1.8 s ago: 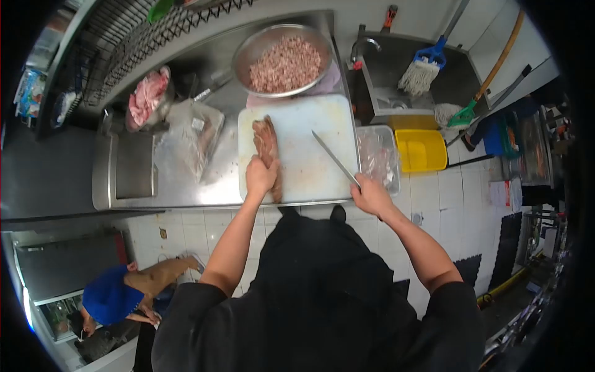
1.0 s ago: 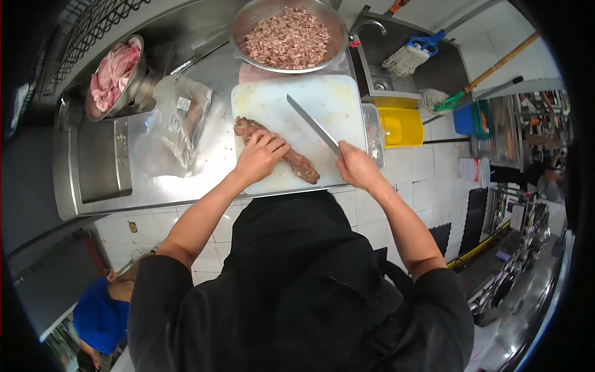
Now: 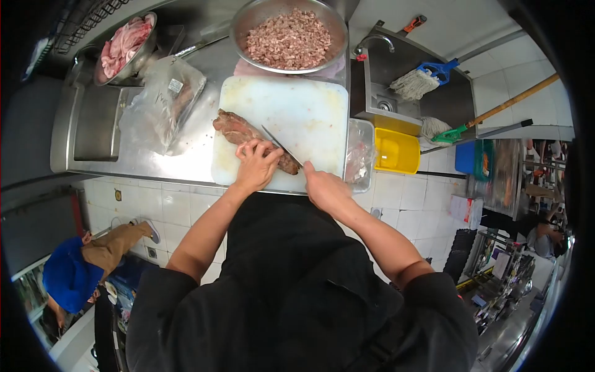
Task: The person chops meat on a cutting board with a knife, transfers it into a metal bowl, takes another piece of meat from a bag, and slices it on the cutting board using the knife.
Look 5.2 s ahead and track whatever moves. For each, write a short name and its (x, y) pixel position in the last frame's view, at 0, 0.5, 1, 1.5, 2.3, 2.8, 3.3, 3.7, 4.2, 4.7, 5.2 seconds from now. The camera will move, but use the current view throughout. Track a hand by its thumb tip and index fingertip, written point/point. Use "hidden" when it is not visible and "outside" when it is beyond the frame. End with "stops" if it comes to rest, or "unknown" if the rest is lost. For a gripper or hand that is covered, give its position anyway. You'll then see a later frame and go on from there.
large kitchen knife: (293, 157) (294, 155) (303, 173) (295, 165) (291, 164) (286, 155) (286, 159) (287, 156) (282, 154) (291, 157) (282, 159)
left hand: (276, 158)/(281, 150) (275, 156)/(279, 148) (275, 159)/(280, 151) (274, 158)/(277, 151) (274, 156)/(276, 150) (273, 159)/(275, 153) (274, 158)/(275, 153) (272, 153)/(274, 148) (272, 155)/(274, 149) (268, 152)/(270, 145) (267, 152)/(270, 145)
right hand: (316, 179)/(314, 172) (318, 180)/(317, 174) (317, 193)/(316, 182) (317, 194)/(315, 184) (314, 195)/(314, 186) (304, 176)/(303, 168) (303, 183)/(303, 177) (305, 180)/(304, 168) (299, 178)/(298, 170) (308, 183)/(307, 171) (297, 179)/(297, 173)

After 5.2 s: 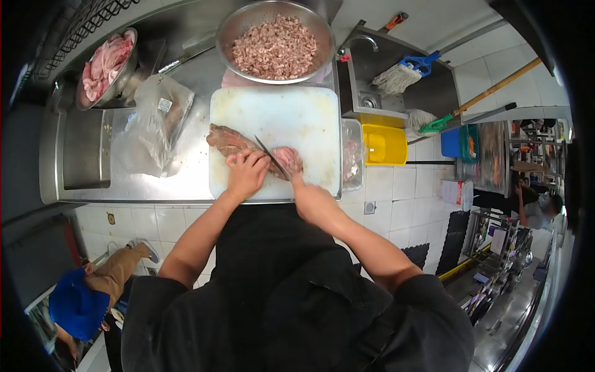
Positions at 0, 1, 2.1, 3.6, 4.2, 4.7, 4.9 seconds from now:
large kitchen knife: (283, 170) (285, 176) (282, 168) (274, 170) (284, 172) (268, 163) (266, 162)
left hand: (265, 164)/(267, 157) (264, 164)/(266, 158) (249, 153)/(243, 138) (255, 160)/(258, 154) unknown
right hand: (300, 188)/(299, 182) (303, 198)/(301, 189) (296, 189)/(298, 176) (288, 190)/(288, 183) (297, 192)/(299, 181) (285, 183)/(285, 179) (280, 181)/(280, 176)

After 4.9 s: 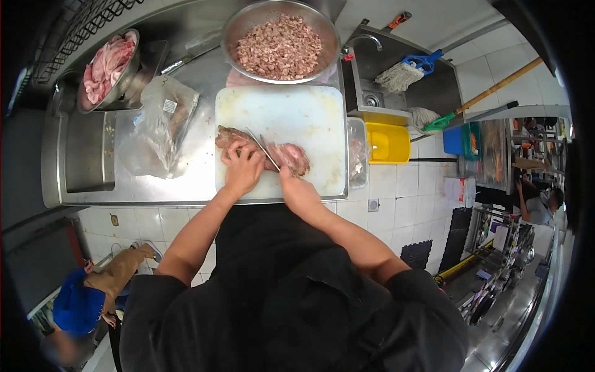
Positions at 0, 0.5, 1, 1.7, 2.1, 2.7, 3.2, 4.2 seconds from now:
large kitchen knife: (273, 163) (296, 176) (294, 167) (284, 172) (278, 172) (289, 169) (270, 164) (284, 164)
left hand: (262, 160)/(261, 155) (254, 156)/(254, 148) (256, 157)/(258, 150) (256, 157)/(255, 153) (257, 156)/(258, 150) (255, 156)/(255, 151) (255, 159)/(253, 154) (252, 149)/(253, 141)
right hand: (288, 181)/(288, 176) (299, 186)/(305, 179) (302, 175)/(303, 158) (296, 194)/(295, 190) (291, 190)/(292, 185) (295, 177)/(298, 171) (285, 187)/(284, 182) (290, 170)/(292, 162)

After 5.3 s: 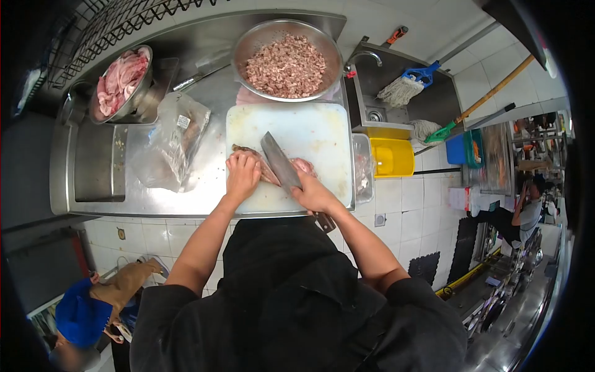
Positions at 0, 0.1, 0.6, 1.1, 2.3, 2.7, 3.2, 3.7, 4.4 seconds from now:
large kitchen knife: (290, 179) (291, 178) (280, 183) (274, 171) (276, 177) (283, 178) (277, 183) (263, 167) (271, 179)
right hand: (293, 188)/(295, 175) (293, 185)/(294, 168) (294, 204)/(292, 196) (286, 187)/(285, 178) (287, 197)/(286, 190) (287, 183)/(289, 175) (293, 209)/(292, 197) (278, 189)/(277, 179) (288, 206)/(286, 194)

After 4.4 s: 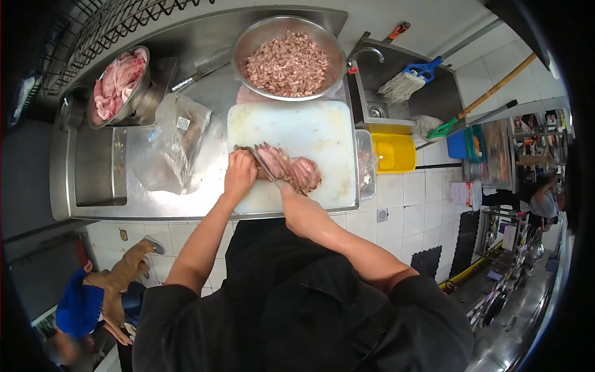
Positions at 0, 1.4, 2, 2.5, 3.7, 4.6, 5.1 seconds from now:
large kitchen knife: (275, 180) (272, 179) (272, 174) (261, 166) (261, 173) (256, 165) (261, 165)
right hand: (293, 207)/(291, 195) (283, 197)/(282, 189) (284, 190)/(284, 179) (275, 188)/(274, 178) (275, 194)/(274, 187) (271, 188)/(270, 182) (274, 181)/(274, 173)

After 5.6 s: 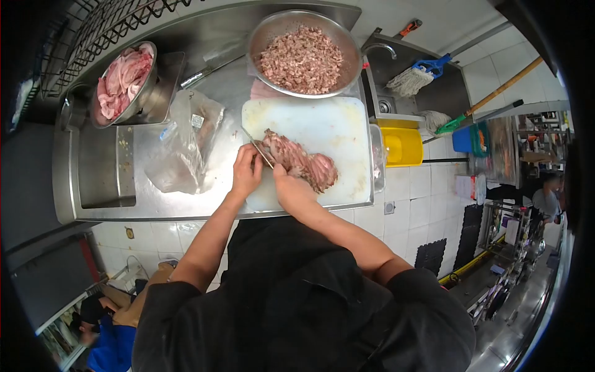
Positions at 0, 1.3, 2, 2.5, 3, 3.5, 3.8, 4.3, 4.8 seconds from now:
large kitchen knife: (268, 162) (280, 169) (274, 161) (280, 160) (311, 162) (345, 165) (349, 165) (342, 147) (343, 150)
long piece of cooked meat: (293, 161) (294, 158) (293, 155) (292, 154) (288, 153) (300, 163) (303, 168) (304, 166) (304, 162)
left hand: (260, 154)/(260, 149) (260, 153)/(258, 150) (263, 150)/(261, 148) (255, 154)/(253, 146) (264, 166)/(265, 148) (297, 141)/(302, 125) (300, 154)/(304, 139) (319, 175)/(318, 146) (310, 159)/(310, 142)
right hand: (284, 183)/(283, 175) (294, 193)/(293, 179) (289, 181)/(287, 174) (288, 175)/(291, 166) (315, 168)/(320, 159) (348, 174)/(353, 167) (354, 179)/(358, 171) (334, 172)/(346, 152) (306, 172)/(323, 147)

